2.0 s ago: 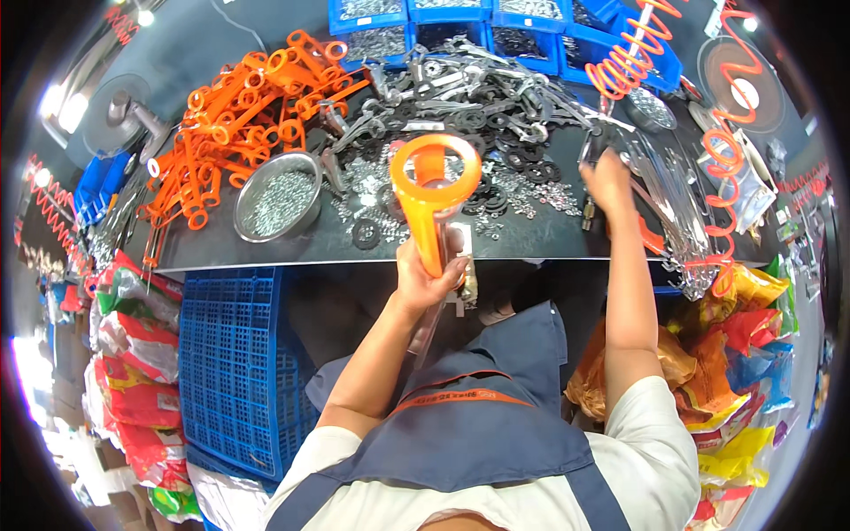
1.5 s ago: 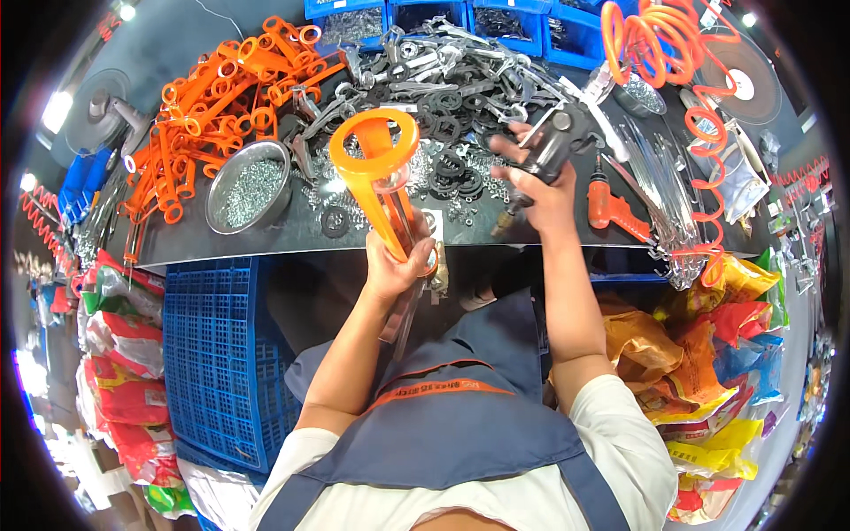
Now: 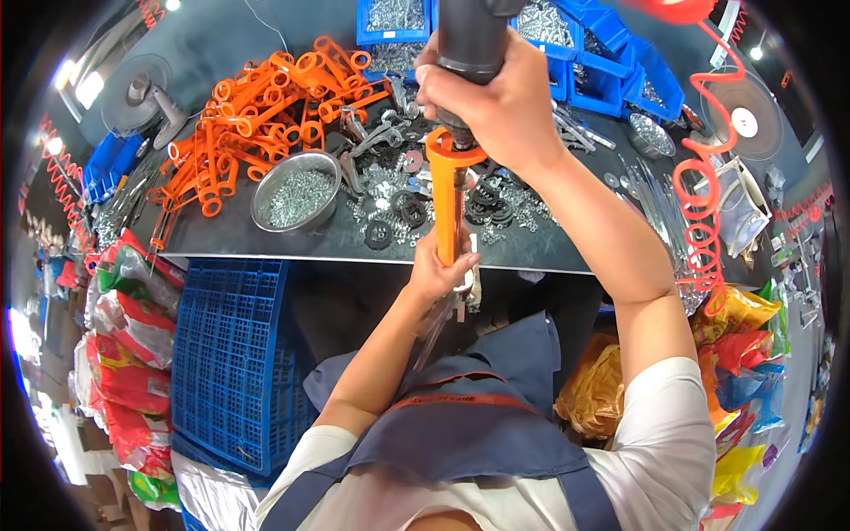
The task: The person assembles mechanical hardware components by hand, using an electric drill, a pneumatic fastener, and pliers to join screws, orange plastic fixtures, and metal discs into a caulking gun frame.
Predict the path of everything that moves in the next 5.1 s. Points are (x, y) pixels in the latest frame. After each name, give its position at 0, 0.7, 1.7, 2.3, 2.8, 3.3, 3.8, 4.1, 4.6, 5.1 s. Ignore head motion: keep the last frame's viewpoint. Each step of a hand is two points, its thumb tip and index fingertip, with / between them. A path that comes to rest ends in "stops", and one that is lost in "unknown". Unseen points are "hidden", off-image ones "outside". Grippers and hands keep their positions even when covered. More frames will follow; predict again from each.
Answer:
assembled orange caulking gun: (449, 228) (321, 274) (228, 365) stops
black pneumatic fastener: (470, 46) (593, 196) stops
silver metal trigger handle: hidden hidden (364, 138) (393, 291) (391, 325) (432, 314) (422, 315) (393, 311) (380, 329) (408, 340)
left hand: (478, 259)/(467, 239) (289, 260)/(330, 242) (237, 359)/(225, 332) (410, 315)/(400, 281) (404, 321)/(380, 274) (432, 308)/(425, 284) (426, 316)/(417, 295) (393, 310)/(385, 297) (369, 303)/(366, 296) (403, 306)/(402, 305)
right hand: (426, 63)/(437, 53) (511, 249)/(537, 199) (372, 158)/(372, 155) (422, 326)/(434, 326) (487, 256)/(494, 252) (460, 296)/(460, 291) (439, 305)/(438, 302) (418, 272)/(420, 269) (420, 186)/(425, 178) (421, 322)/(412, 310)

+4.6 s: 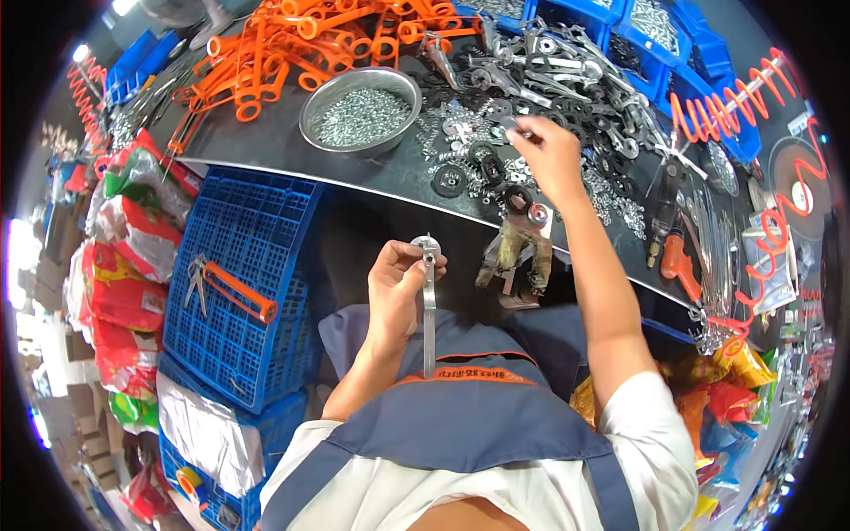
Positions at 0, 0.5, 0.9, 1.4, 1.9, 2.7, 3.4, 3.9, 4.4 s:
silver metal trigger handle: (429, 292) (457, 310) (475, 314) (492, 291) (511, 304) (446, 295) (420, 295) (435, 295) (427, 273)
thin steel plunger rod: hidden hidden hidden hidden hidden hidden hidden (666, 312) (489, 285)
left hand: (423, 260)/(420, 251) (461, 272)/(459, 269) (485, 300)/(483, 263) (497, 287)/(497, 245) (512, 345)/(523, 259) (452, 262)/(465, 236) (436, 288)/(433, 233) (449, 290)/(442, 224) (448, 268)/(424, 219)
right hand: (507, 144)/(512, 136) (486, 299)/(483, 285) (495, 304)/(493, 288) (522, 315)/(534, 295) (502, 326)/(511, 309) (710, 279)/(713, 276) (711, 280)/(716, 282) (681, 294)/(673, 286) (555, 336)/(538, 311)

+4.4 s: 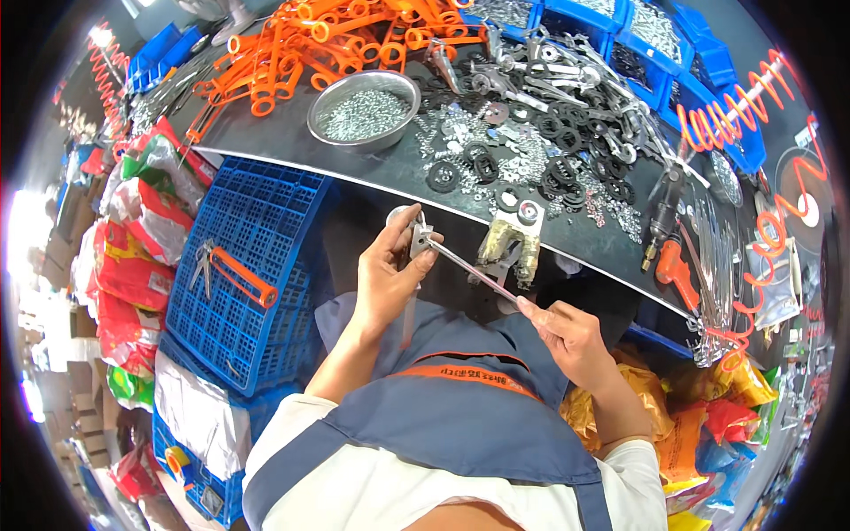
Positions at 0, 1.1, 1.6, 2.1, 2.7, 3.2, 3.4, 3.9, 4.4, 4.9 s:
silver metal trigger handle: (416, 259) (475, 293) (456, 272) (404, 284) (436, 284) (479, 277) (483, 280) (474, 282) (469, 305) (470, 310)
thin steel plunger rod: (475, 273) hidden (510, 309) (485, 305) (508, 308) (540, 313) (545, 314) (537, 310) hidden hidden
small metal spring: hidden hidden hidden hidden (583, 177) (550, 261) hidden hidden hidden hidden
left hand: (435, 254)/(416, 208) (411, 323)/(424, 281) (419, 301)/(438, 234) (449, 303)/(463, 264) (485, 293)/(496, 256) (523, 287)/(528, 253) (527, 285)/(528, 250) (513, 298)/(518, 285) (505, 314)/(506, 303) (509, 313)/(511, 306)
right hand: (541, 330)/(521, 300) (505, 305)/(514, 298) (513, 283)/(500, 269) (520, 167)/(508, 162) (586, 179)/(586, 175) (560, 268)/(567, 262) (547, 277)/(551, 271) (533, 281)/(534, 269) (514, 307)/(520, 286) (557, 153)/(562, 152)

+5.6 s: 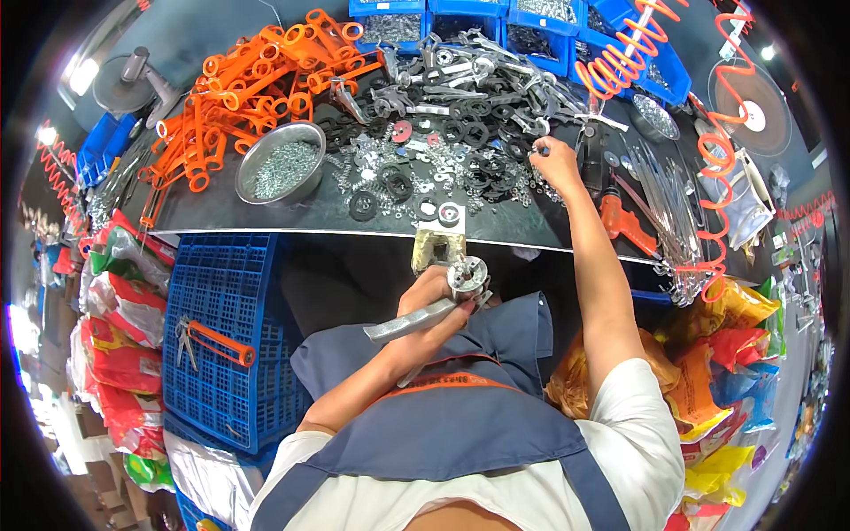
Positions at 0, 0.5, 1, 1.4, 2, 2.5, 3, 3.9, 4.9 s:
black ring disc: hidden hidden hidden hidden (526, 221) (458, 253) (443, 264) (451, 263) (451, 263)
left hand: (464, 305)/(469, 294) (466, 301)/(469, 292) (477, 301)/(469, 296) (476, 299)/(457, 262) (443, 282)/(446, 256) (408, 305)/(419, 271) (426, 270)/(427, 259) (263, 141)/(259, 146) (186, 137)/(193, 145)
right hand: (531, 152)/(536, 149) (546, 146)/(547, 147) (469, 220)/(462, 212) (472, 261)/(465, 248) (517, 214)/(517, 200) (471, 230)/(465, 232) (452, 249)/(462, 253) (504, 288)/(506, 293) (489, 267)/(491, 273)

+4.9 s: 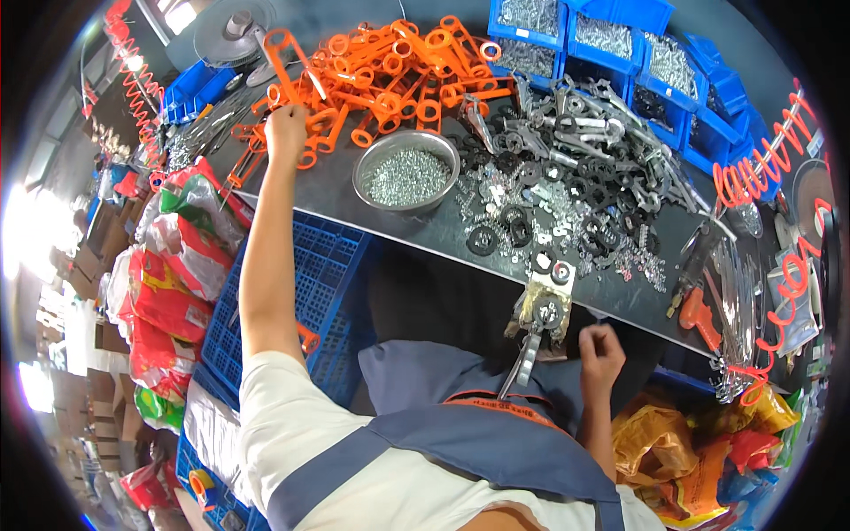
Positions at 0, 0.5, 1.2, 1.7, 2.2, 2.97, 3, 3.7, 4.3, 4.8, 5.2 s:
orange caulking gun barrel frame: (294, 73) (572, 230) (555, 244) (561, 244) (562, 244) (558, 253) (557, 253) (571, 249) stops
orange pistol-grip drill: (697, 316) (697, 316) (697, 316) (697, 316) (697, 316) (697, 316) (697, 316) (690, 302) (730, 328) (630, 379) (619, 385)
small round metal disc: hidden hidden hidden hidden (599, 268) (550, 315) stops
left hand: (304, 110)/(310, 121) (546, 306)/(553, 266) (544, 330)/(539, 284) (548, 326)/(540, 285) (550, 325)/(538, 285) (542, 331)/(546, 303) (541, 331)/(546, 303) (422, 180)/(415, 160) (391, 139)/(397, 137) (503, 329)/(514, 333) (509, 331)/(515, 340)
right hand: (582, 329)/(583, 335) (572, 238)/(567, 240) (623, 254)/(624, 248) (630, 219)/(630, 216) (605, 260)/(603, 270) (549, 312)/(559, 329) (549, 312)/(559, 328) (700, 316)/(701, 291) (723, 348)/(715, 318) (602, 412)/(596, 379) (592, 412)/(587, 385)

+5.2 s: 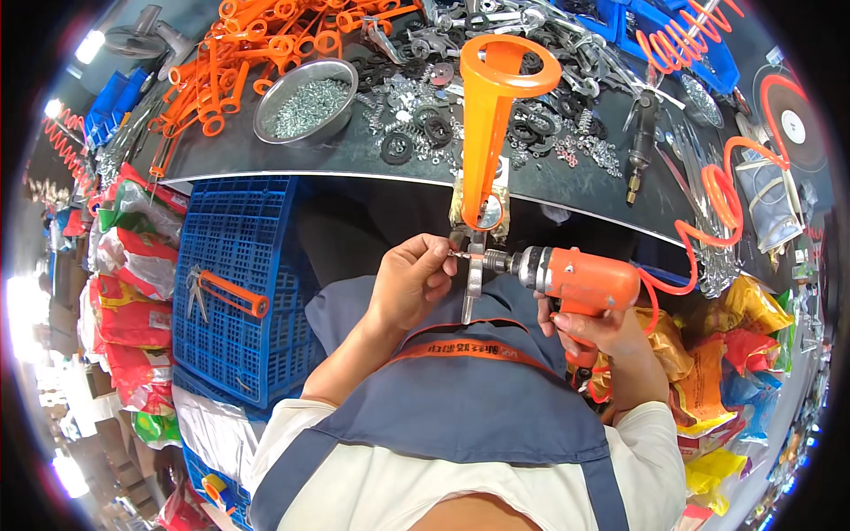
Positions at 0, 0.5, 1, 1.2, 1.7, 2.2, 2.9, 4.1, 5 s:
orange caulking gun barrel frame: (490, 127) (490, 127) (491, 132) (487, 145) (495, 133) (497, 125) (497, 125) (527, 136) (522, 130)
orange pistol-grip drill: (584, 281) (617, 286) (582, 219) (557, 205) (513, 175) (614, 256) (579, 280) (587, 234) (685, 212)
small silver screw: (453, 252) (484, 241) hidden hidden hidden hidden hidden hidden hidden
left hand: (441, 238)/(452, 248) (454, 244)/(461, 247) (475, 244)/(493, 224) (478, 242)/(493, 224) (477, 240)/(496, 220) (409, 235)/(421, 235) (429, 236)/(446, 248) (487, 242)/(467, 198) (378, 153)/(356, 138)
right hand: (558, 317)/(546, 287) (586, 317)/(573, 283) (571, 253)/(560, 228) (566, 243)/(554, 226) (558, 204)/(552, 206) (597, 297)/(588, 262) (552, 319)/(540, 280) (571, 271)/(562, 230) (670, 245)/(657, 211)

